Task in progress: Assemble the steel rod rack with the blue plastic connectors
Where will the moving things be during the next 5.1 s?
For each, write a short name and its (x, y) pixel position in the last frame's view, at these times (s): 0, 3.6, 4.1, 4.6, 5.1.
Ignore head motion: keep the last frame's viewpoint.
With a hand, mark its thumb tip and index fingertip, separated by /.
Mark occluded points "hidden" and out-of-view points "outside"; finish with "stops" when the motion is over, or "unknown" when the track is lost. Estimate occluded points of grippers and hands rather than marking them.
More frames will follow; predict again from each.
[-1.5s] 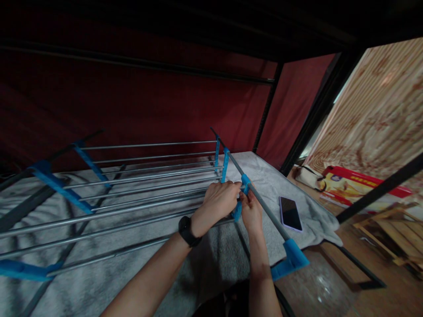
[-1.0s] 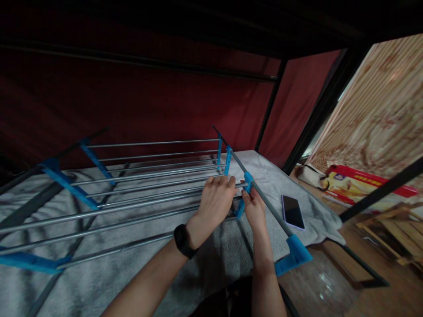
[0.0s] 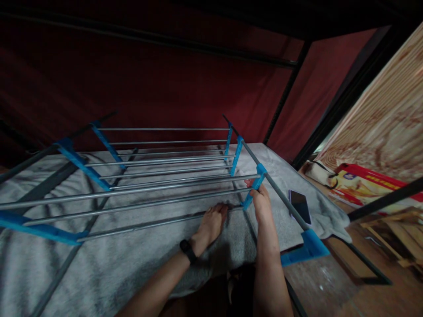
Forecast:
steel rod: hidden (147, 240) (136, 167) (151, 150) (156, 149)
left hand: (223, 216)/(228, 210) (108, 269)/(132, 232) (153, 164)/(159, 162) (167, 148)/(168, 154) (181, 148)/(184, 147)
right hand: (251, 191)/(247, 183) (270, 194)/(276, 190) (257, 192)/(255, 192) (258, 179)/(256, 177) (258, 177)/(254, 178)

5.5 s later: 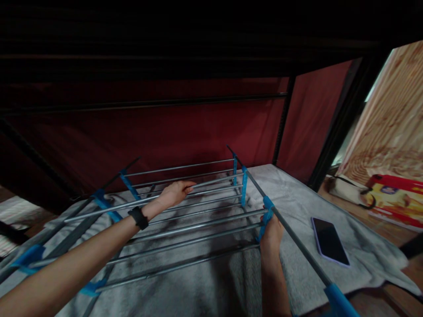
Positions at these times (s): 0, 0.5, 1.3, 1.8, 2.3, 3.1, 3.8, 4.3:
steel rod rack with blue connectors: (184, 211) (184, 210) (188, 210) (190, 211) (192, 214) stops
steel rod: (172, 191) (174, 191) (178, 189) (182, 185) (187, 187) (187, 190) (183, 186) (179, 187)
left hand: (192, 188)/(195, 185) (193, 186)/(196, 183) (197, 186)/(199, 186) (199, 185)/(201, 184) (200, 186)/(203, 186) (201, 191)/(203, 191) (185, 189)/(190, 186) (174, 191)/(179, 190)
right hand: (270, 210)/(265, 210) (269, 209)/(263, 214) (272, 212)/(266, 220) (275, 214)/(269, 223) (260, 245)/(256, 245) (203, 187)/(199, 186) stops

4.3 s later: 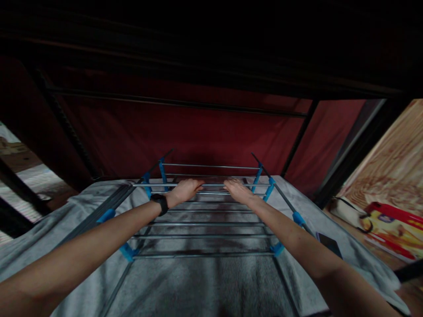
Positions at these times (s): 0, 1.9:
left hand: (202, 188)/(204, 187) (159, 176)/(157, 179)
right hand: (224, 188)/(223, 189) (211, 188)/(210, 189)

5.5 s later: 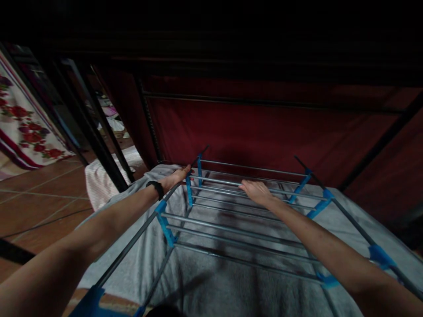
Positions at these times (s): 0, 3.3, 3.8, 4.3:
steel rod rack with blue connectors: (238, 210) (244, 209) (242, 211) (241, 223)
right hand: (240, 187)/(243, 188) (322, 193)/(318, 196) (313, 189)/(317, 188) (272, 249)/(260, 239)

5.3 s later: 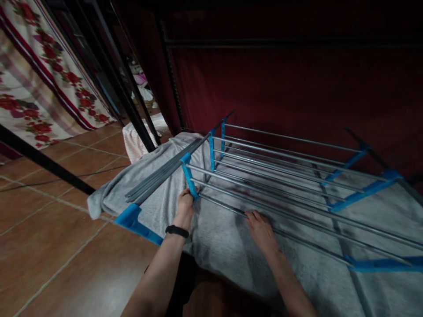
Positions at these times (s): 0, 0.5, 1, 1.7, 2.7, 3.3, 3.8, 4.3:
left hand: (197, 193)/(196, 190) (200, 196)/(197, 192) (199, 195)/(196, 193) (199, 196)/(198, 190) (202, 191)/(197, 188) (199, 193)/(193, 184) (206, 209)/(214, 196) (128, 269)/(136, 267)
right hand: (248, 220)/(243, 218) (243, 221)/(242, 223) (243, 220)/(242, 223) (240, 220)/(240, 216) (242, 219)/(241, 217) (243, 220)/(238, 212) (237, 235)/(225, 228) (234, 232)/(224, 229)

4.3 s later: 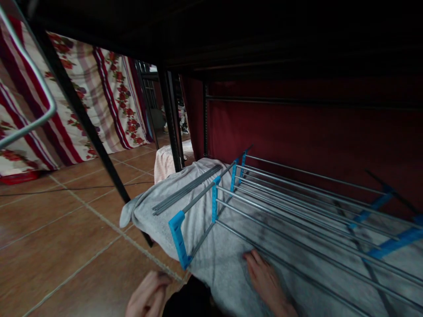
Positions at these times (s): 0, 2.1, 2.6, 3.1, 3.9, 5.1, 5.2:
steel rod: hidden hidden hidden (250, 267) (273, 252) (275, 248) (275, 248)
right hand: (253, 265)/(242, 260) (257, 266)/(251, 261) outside/(266, 288) (297, 278)/(288, 276) (304, 264)/(297, 258) (284, 254)/(275, 245) (283, 254)/(274, 243)

